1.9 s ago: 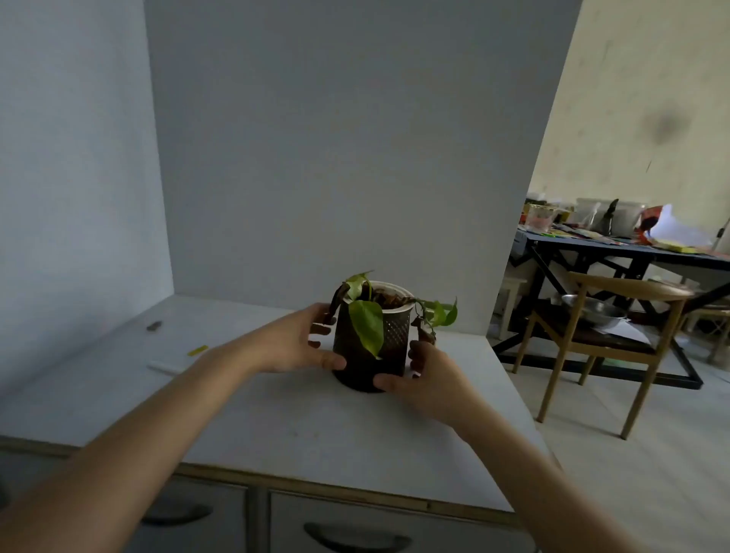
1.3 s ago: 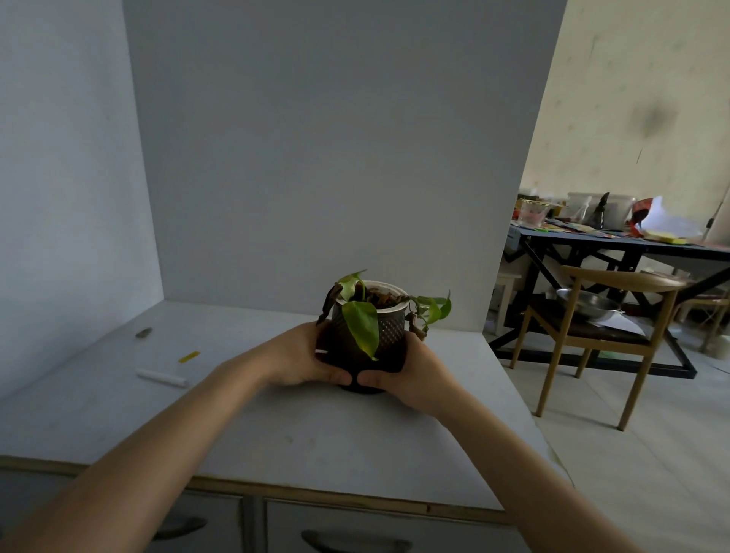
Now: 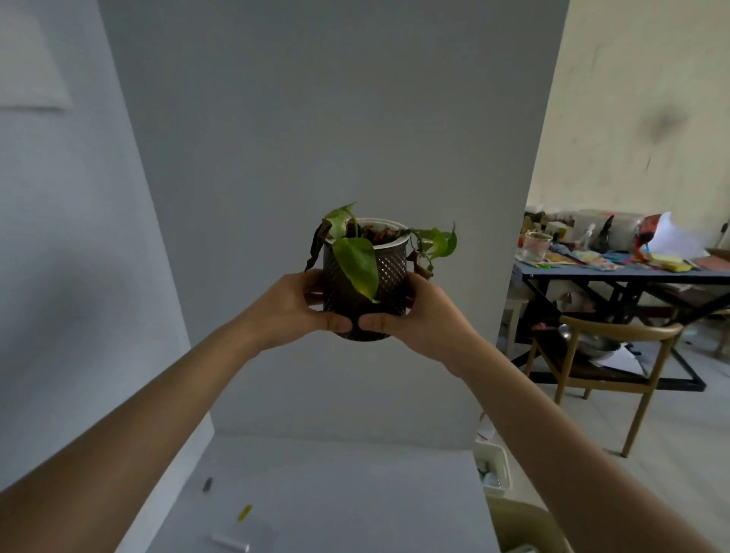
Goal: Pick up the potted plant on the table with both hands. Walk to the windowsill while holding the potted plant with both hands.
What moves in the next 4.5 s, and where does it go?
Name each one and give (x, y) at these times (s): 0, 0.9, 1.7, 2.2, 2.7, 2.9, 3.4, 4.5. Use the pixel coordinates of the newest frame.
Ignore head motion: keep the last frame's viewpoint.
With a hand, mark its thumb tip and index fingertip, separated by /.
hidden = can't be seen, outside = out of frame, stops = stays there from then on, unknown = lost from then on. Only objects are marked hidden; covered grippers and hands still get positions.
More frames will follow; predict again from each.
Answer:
green plant in dark textured pot: (366, 280) outside outside outside hidden hidden hidden outside
left hand: (347, 327)/(346, 283) outside outside unknown
right hand: (360, 320)/(380, 277) outside outside unknown

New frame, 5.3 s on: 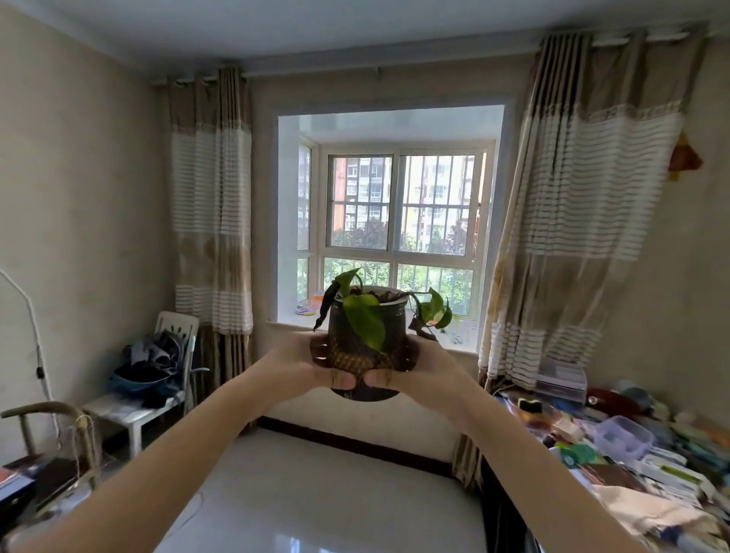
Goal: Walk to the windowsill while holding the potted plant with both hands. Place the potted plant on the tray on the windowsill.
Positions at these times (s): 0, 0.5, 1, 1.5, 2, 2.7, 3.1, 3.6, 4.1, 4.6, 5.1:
green plant in dark textured pot: (367, 344) (346, 297) (355, 283) (363, 272) (365, 264) (376, 259) (372, 256) (376, 254) (381, 253) (381, 256) (380, 265)
left hand: (349, 385)/(353, 351) (331, 321)/(338, 304) (345, 298)/(349, 287) (356, 284)/(358, 275) (357, 275)/(362, 268) (370, 267)/(372, 263) (366, 264)/(368, 259) (370, 261)/(373, 257) (377, 260)/(379, 256) (375, 263)/(379, 259) (376, 272)/(378, 268)
right hand: (367, 379)/(371, 347) (339, 316)/(347, 300) (350, 294)/(357, 283) (360, 281)/(363, 273) (361, 272)/(365, 266) (376, 266)/(377, 260) (370, 261)/(372, 257) (374, 258)/(376, 254) (380, 258)/(382, 253) (380, 260)/(382, 257) (379, 270)/(380, 266)

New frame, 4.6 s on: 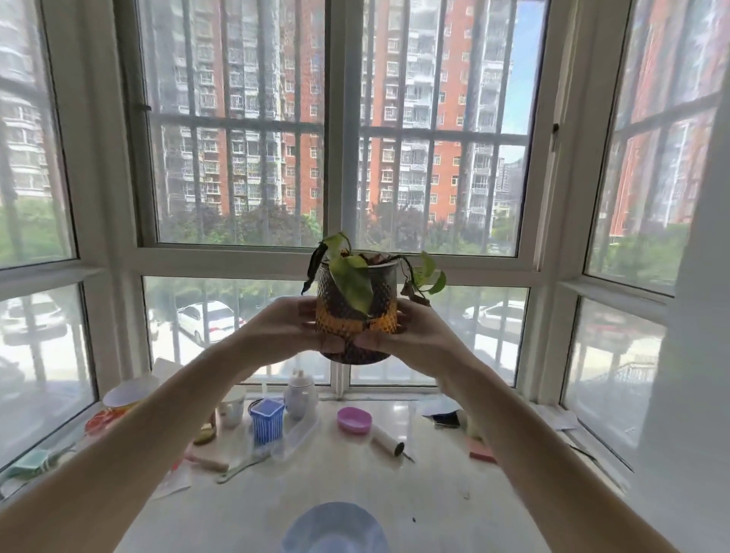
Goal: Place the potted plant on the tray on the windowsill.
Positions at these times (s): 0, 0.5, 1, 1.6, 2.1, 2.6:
green plant in dark textured pot: (357, 308) (347, 345) (341, 410) (340, 462) (337, 503) (333, 532)
left hand: (331, 351)/(342, 321) (327, 381)/(335, 354) (324, 441)/(334, 414) (325, 494)/(333, 471) (326, 535)/(327, 502) outside/(319, 539)
right hand: (358, 342)/(361, 313) (345, 376)/(348, 351) (340, 438)/(343, 415) (340, 490)/(342, 469) (334, 539)/(340, 508) outside/(335, 538)

